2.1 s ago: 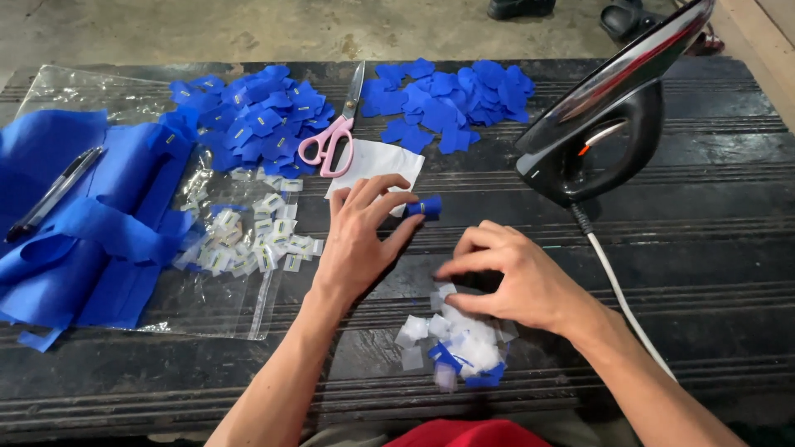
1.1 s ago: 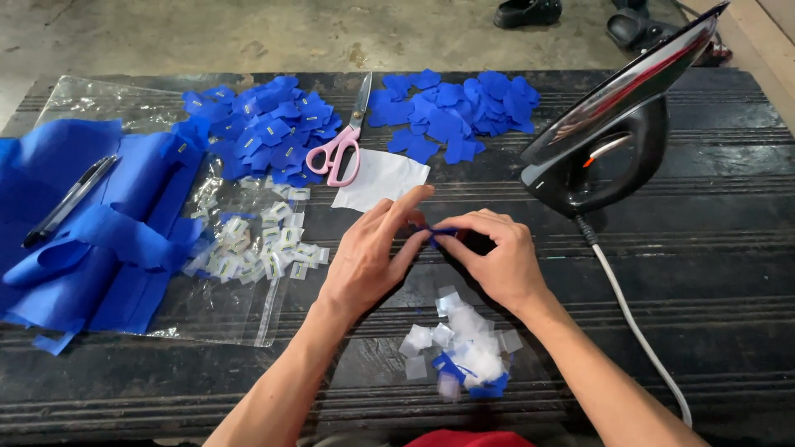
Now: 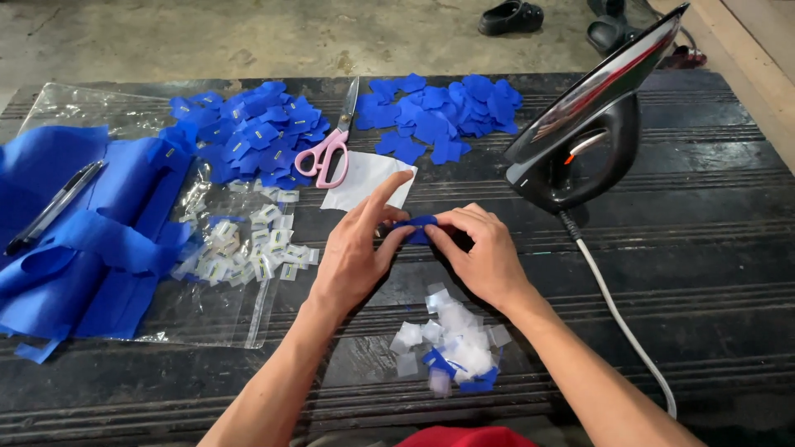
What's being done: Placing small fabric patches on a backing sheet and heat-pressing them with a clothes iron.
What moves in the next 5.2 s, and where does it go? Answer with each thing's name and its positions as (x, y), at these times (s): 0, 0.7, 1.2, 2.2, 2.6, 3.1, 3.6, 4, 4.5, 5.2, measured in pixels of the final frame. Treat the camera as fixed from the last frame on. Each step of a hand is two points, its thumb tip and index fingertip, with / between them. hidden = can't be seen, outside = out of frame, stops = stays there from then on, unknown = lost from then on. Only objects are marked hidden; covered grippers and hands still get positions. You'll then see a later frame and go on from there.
blue fabric patch: (447, 150) (447, 150) (447, 150) (447, 150) (447, 150) (430, 213) (426, 217) stops
left hand: (413, 230)/(407, 171) (413, 239)/(419, 227) (408, 226)/(407, 213) (327, 160)/(334, 171) (394, 209)/(395, 209) (390, 213)/(396, 212) stops
right hand: (429, 227)/(427, 226) (426, 230)/(426, 224) (432, 221)/(430, 225) (429, 224)/(429, 223) (437, 192)/(435, 165) (433, 242)/(422, 225) (437, 232)/(428, 224) (427, 239)/(424, 224) (426, 318)/(423, 248) (430, 230)/(426, 209)

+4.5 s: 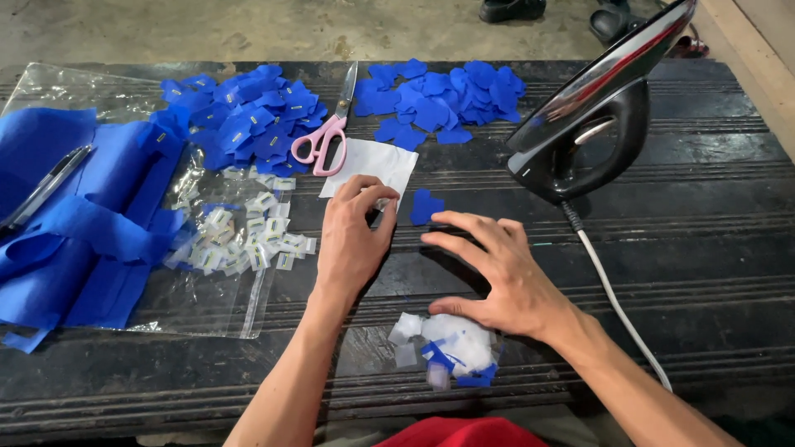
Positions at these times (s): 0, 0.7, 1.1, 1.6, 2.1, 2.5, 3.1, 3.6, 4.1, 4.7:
small translucent transfer label: (308, 245) (308, 245) (308, 245) (307, 248) (299, 230) (420, 203) (436, 211) (436, 208) (432, 213) (451, 195)
left hand: (393, 203)/(396, 201) (390, 206)/(397, 205) (385, 199)/(394, 190) (321, 245)/(298, 236) (324, 208)/(319, 200) (424, 200)/(421, 188) (431, 207)/(421, 198) (432, 216)/(428, 198) (426, 214)/(429, 201) (419, 207)/(424, 190)
right hand: (426, 311)/(424, 239) (430, 221)/(427, 199) (434, 213)/(425, 204) (433, 216)/(428, 201) (435, 214)/(429, 199) (437, 208)/(437, 187) (446, 208)/(443, 213) (443, 210)/(441, 213) (436, 218)/(432, 217) (450, 206)/(454, 197)

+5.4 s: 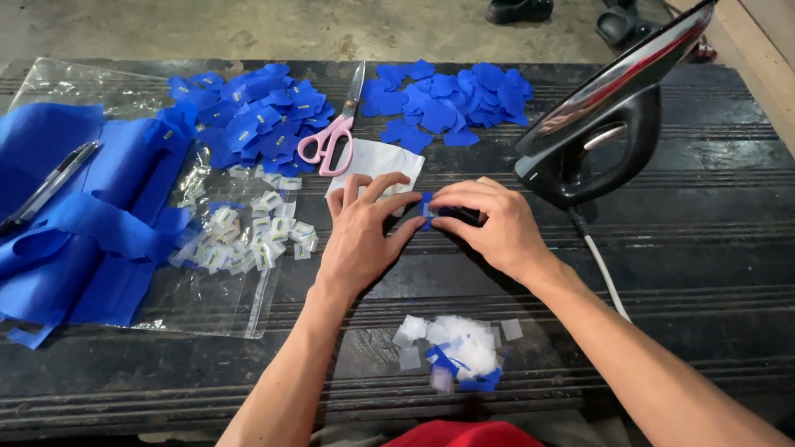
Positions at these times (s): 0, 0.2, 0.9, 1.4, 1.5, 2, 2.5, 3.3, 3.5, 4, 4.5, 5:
white pressing sheet: (378, 168) (378, 168) (378, 168) (378, 168) (378, 168) (378, 168) (378, 168) (378, 168) (378, 168) (381, 169) (383, 162) (427, 199)
left hand: (420, 223)/(421, 200) (420, 223)/(422, 197) (418, 226)/(423, 202) (419, 225)/(421, 203) (419, 224)/(422, 202) (419, 225)/(420, 201) (419, 224)/(422, 202) (420, 225)/(421, 202) (418, 224)/(421, 200) (398, 219)/(402, 182) (377, 197)/(388, 187) (392, 193)/(402, 188)
right hand: (433, 219)/(429, 206) (434, 217)/(430, 199) (433, 218)/(431, 198) (433, 215)/(432, 192) (432, 216)/(432, 192) (430, 217)/(430, 191) (430, 217)/(430, 191) (434, 215)/(435, 190) (438, 218)/(440, 194) (438, 214)/(440, 191) (455, 189)/(437, 170) (475, 176)/(453, 179)

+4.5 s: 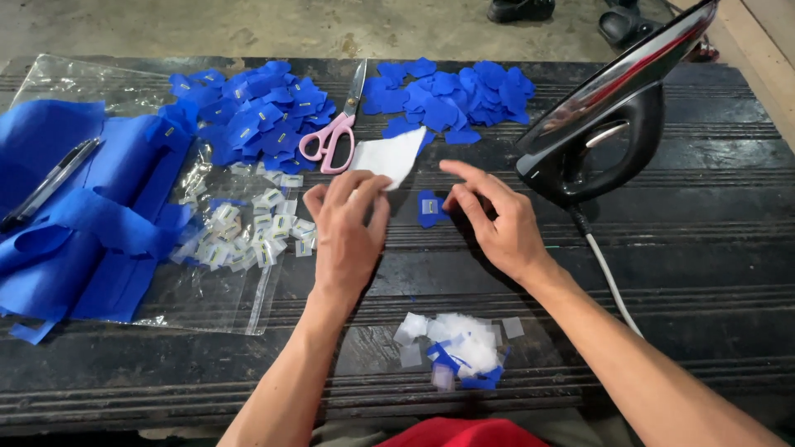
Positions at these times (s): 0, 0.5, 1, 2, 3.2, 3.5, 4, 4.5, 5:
black clothes iron: (607, 115) (607, 115) (607, 115) (607, 115) (522, 158) (541, 199) (526, 217) (528, 217) (526, 210)
white pressing sheet: (385, 159) (429, 196) (429, 209) stops
left hand: (378, 194)/(390, 184) (394, 190)/(403, 185) (400, 204)/(395, 195) (432, 232)/(418, 195) stops
right hand: (456, 187)/(439, 168) (477, 174)/(454, 177) (460, 195)/(462, 189) (549, 162)/(570, 164) (513, 128)/(544, 135) (524, 158)/(565, 171) (507, 200)/(539, 190) stops

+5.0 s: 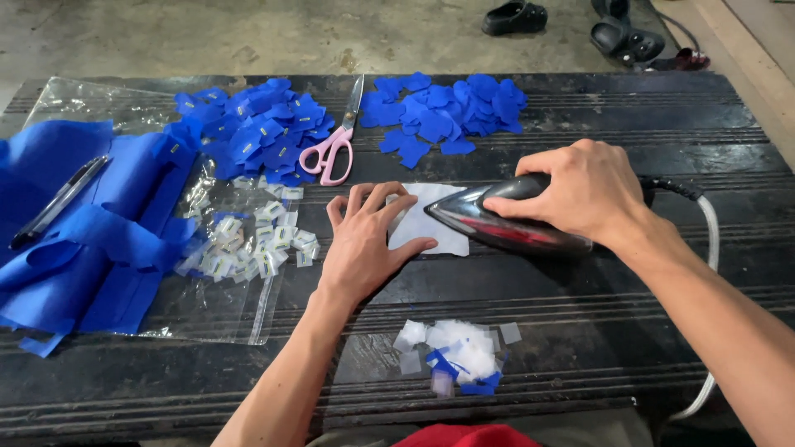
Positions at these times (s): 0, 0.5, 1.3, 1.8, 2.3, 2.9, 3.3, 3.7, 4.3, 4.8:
black clothes iron: (519, 217) (520, 223) (521, 219) (551, 156) (602, 114) (592, 114) stops
left hand: (430, 244)/(414, 203) (432, 246)/(414, 204) (431, 246)/(414, 203) (436, 245)/(414, 204) (436, 244)/(416, 204) (434, 241)/(423, 218) (443, 260)/(422, 215) (431, 243)/(426, 226) (428, 254)/(415, 203) (417, 227)/(403, 185)
right hand: (495, 208)/(531, 197) (497, 214)/(528, 200) (499, 211)/(533, 199) (555, 117)/(568, 152) (640, 106)/(627, 124) (627, 119)/(639, 139) (495, 190)/(500, 194) (471, 216)/(469, 209) (467, 223)/(460, 216) (459, 224)/(442, 228)

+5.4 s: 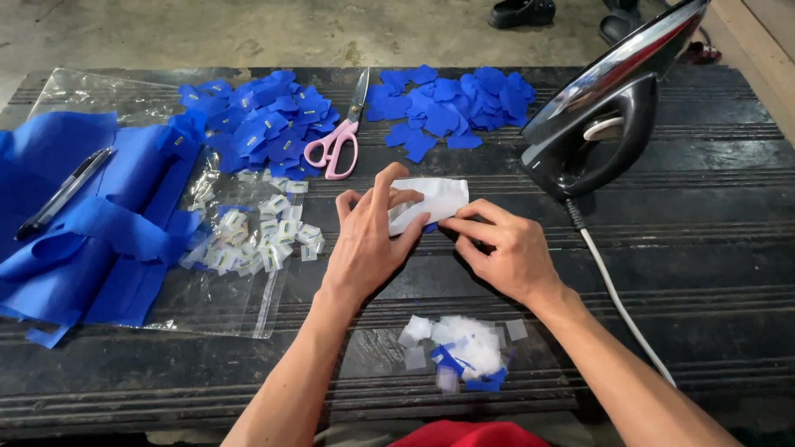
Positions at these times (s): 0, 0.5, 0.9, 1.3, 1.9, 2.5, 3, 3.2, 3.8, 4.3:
white pressing sheet: (429, 204) (426, 192) (406, 179) (393, 182) (381, 174) (379, 168) stops
blue fabric patch: (430, 227) (433, 218) stops
left hand: (425, 218)/(410, 176) (413, 216)/(407, 176) (381, 204)/(393, 193) (357, 214)/(373, 196) (365, 207)/(371, 190) (373, 204)/(380, 187) (427, 223)/(420, 199) stops
right hand: (460, 229)/(445, 227) (459, 231)/(442, 226) (461, 230)/(445, 225) (463, 229)/(447, 222) (463, 226)/(446, 223) (469, 211)/(454, 205) (444, 221)/(444, 206) (443, 219)/(443, 205) (436, 218)/(437, 203) (436, 218)/(437, 203)

